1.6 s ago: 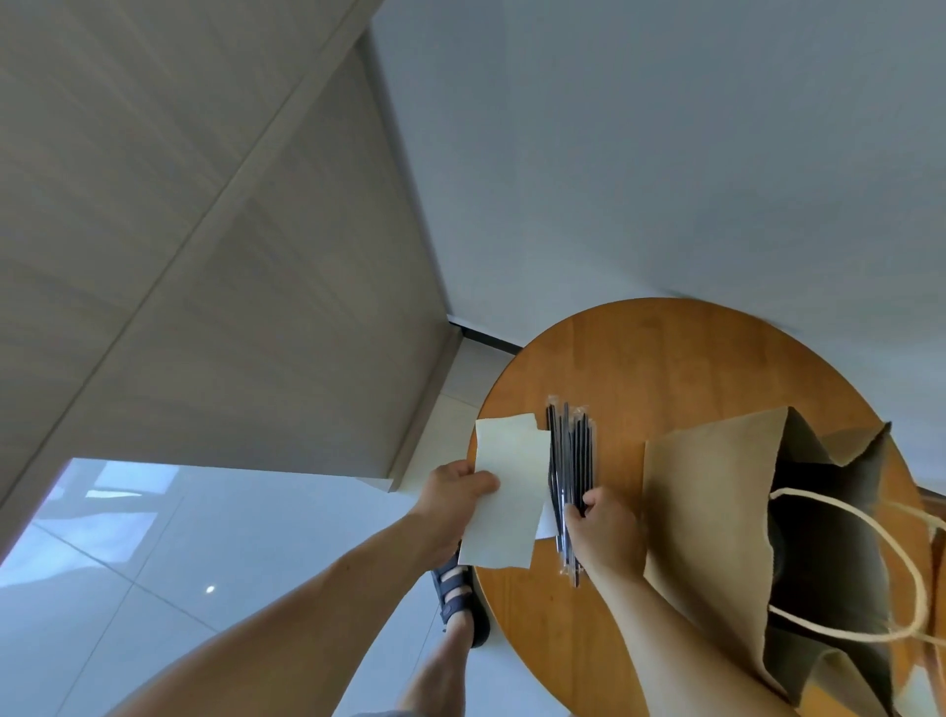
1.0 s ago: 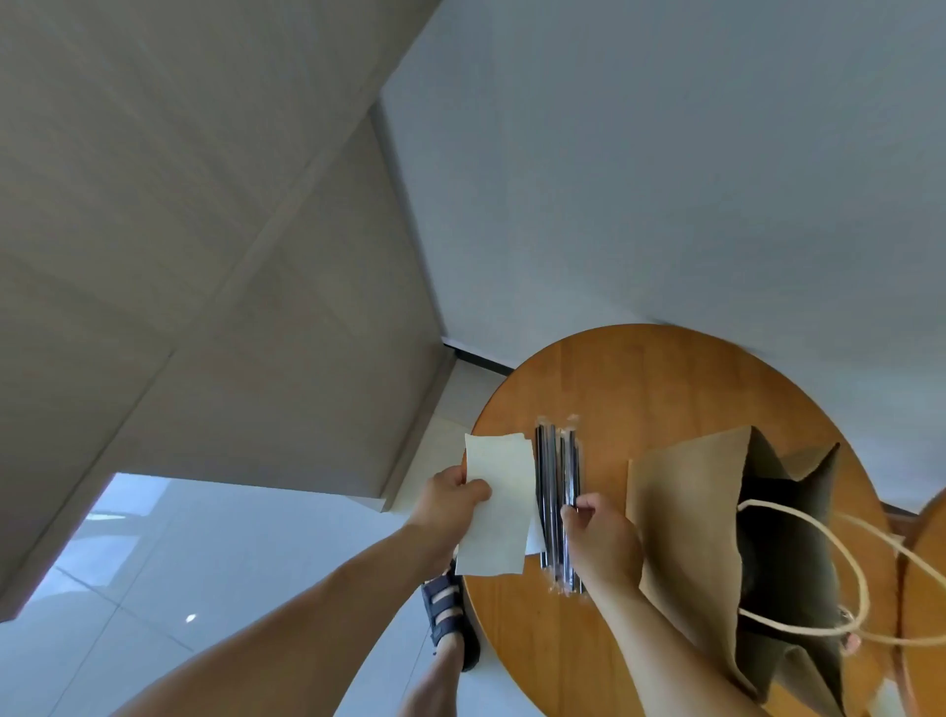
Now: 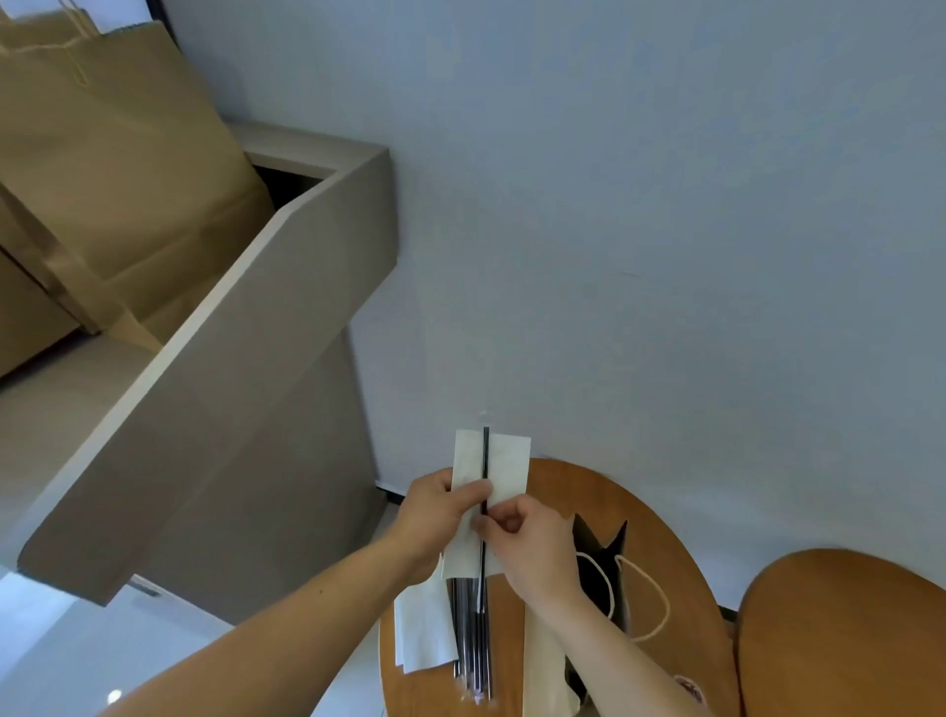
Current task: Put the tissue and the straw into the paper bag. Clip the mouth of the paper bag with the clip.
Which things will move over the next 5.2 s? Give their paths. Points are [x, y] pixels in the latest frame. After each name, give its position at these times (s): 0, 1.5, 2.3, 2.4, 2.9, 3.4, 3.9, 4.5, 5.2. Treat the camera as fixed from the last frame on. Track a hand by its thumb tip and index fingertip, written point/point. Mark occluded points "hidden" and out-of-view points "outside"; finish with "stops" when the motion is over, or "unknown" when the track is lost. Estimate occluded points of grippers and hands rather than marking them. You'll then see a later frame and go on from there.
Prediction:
white tissue: [488, 495] [684, 435] [577, 586] [572, 591] [574, 596] [599, 641] hidden hidden hidden
wrapped black straw: [483, 510] [674, 439] [574, 606] [568, 610] [572, 609] [602, 644] hidden hidden hidden
brown paper bag: [573, 628] [587, 632] [603, 621] [602, 622] [603, 623] [601, 634] [591, 633] [609, 649] [621, 614]
left hand: [488, 486]/[492, 487] [591, 625]/[566, 623] [546, 607]/[549, 633] [545, 612]/[548, 631] [545, 614]/[547, 639] [589, 613]/[578, 569] [637, 674]/[612, 608] [590, 612]/[599, 631] [596, 577]/[597, 577]
right hand: [473, 512]/[484, 515] [665, 436]/[680, 429] [578, 613]/[572, 603] [578, 613]/[572, 608] [577, 617]/[585, 596] [641, 511]/[651, 503] [626, 572]/[583, 611] [644, 585]/[625, 538] [714, 558]/[702, 558]

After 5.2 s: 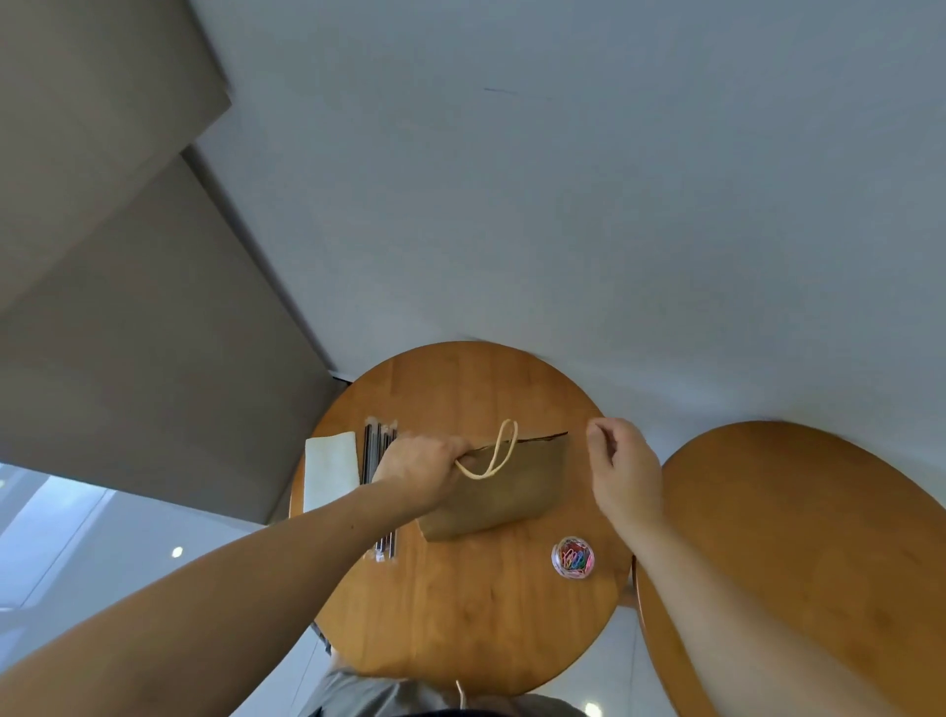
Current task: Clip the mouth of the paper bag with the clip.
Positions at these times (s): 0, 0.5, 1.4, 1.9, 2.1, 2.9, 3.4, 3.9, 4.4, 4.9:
blue paper clip: hidden hidden hidden [523, 475] [504, 465] hidden hidden [491, 437] [492, 442] [492, 447]
left hand: [466, 451]/[474, 450] [460, 460]/[462, 458] [470, 461]/[474, 465] [464, 454]/[475, 451] [460, 451]/[469, 450] [476, 453]/[483, 445] [477, 441]/[479, 443] [475, 432]/[477, 438] [475, 433]/[483, 433] [476, 438]/[483, 442]
right hand: [592, 430]/[582, 431] [574, 558]/[580, 569] [580, 545]/[583, 550] [512, 486]/[517, 472] [490, 475]/[496, 463] [491, 454]/[479, 444] [501, 431]/[491, 424] [491, 421]/[478, 421] [487, 425]/[476, 425] [489, 439]/[488, 441]

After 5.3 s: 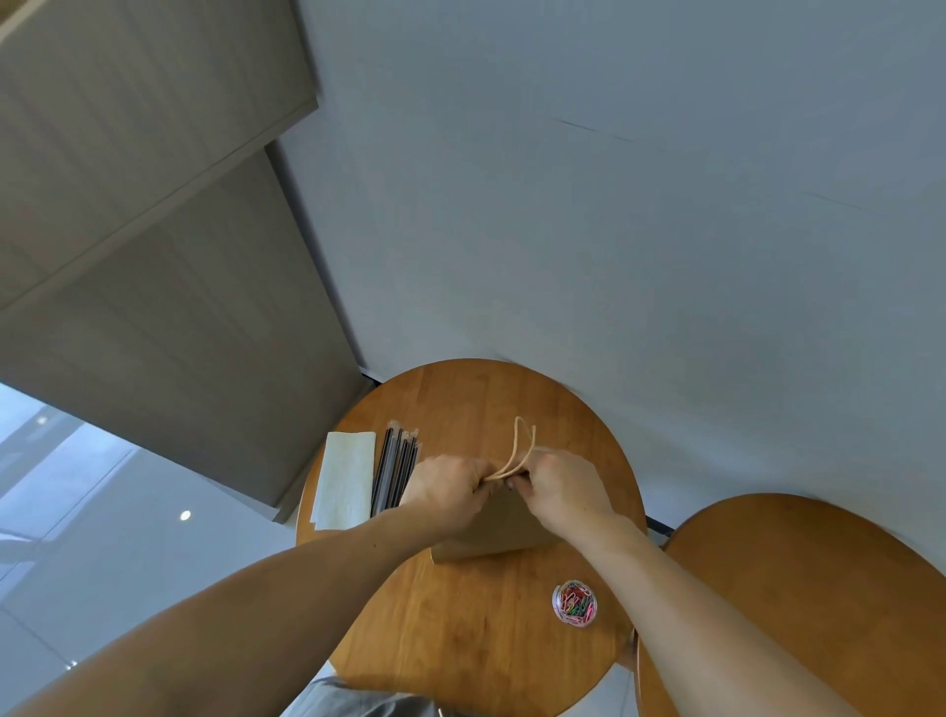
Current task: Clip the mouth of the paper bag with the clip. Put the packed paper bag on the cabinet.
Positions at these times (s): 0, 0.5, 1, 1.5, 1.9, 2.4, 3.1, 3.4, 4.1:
brown paper bag: [503, 520] [510, 514] [501, 512] [389, 452] [59, 358] hidden outside outside outside
blue paper clip: [508, 483] [511, 481] [499, 471] [383, 374] outside hidden outside outside outside
left hand: [495, 470]/[495, 479] [467, 501]/[466, 468] [431, 490]/[428, 508] [274, 419]/[284, 435] outside unknown
right hand: [507, 471]/[507, 471] [557, 487]/[575, 440] [568, 473]/[566, 470] [495, 378]/[490, 378] [235, 142]/[221, 140] unknown

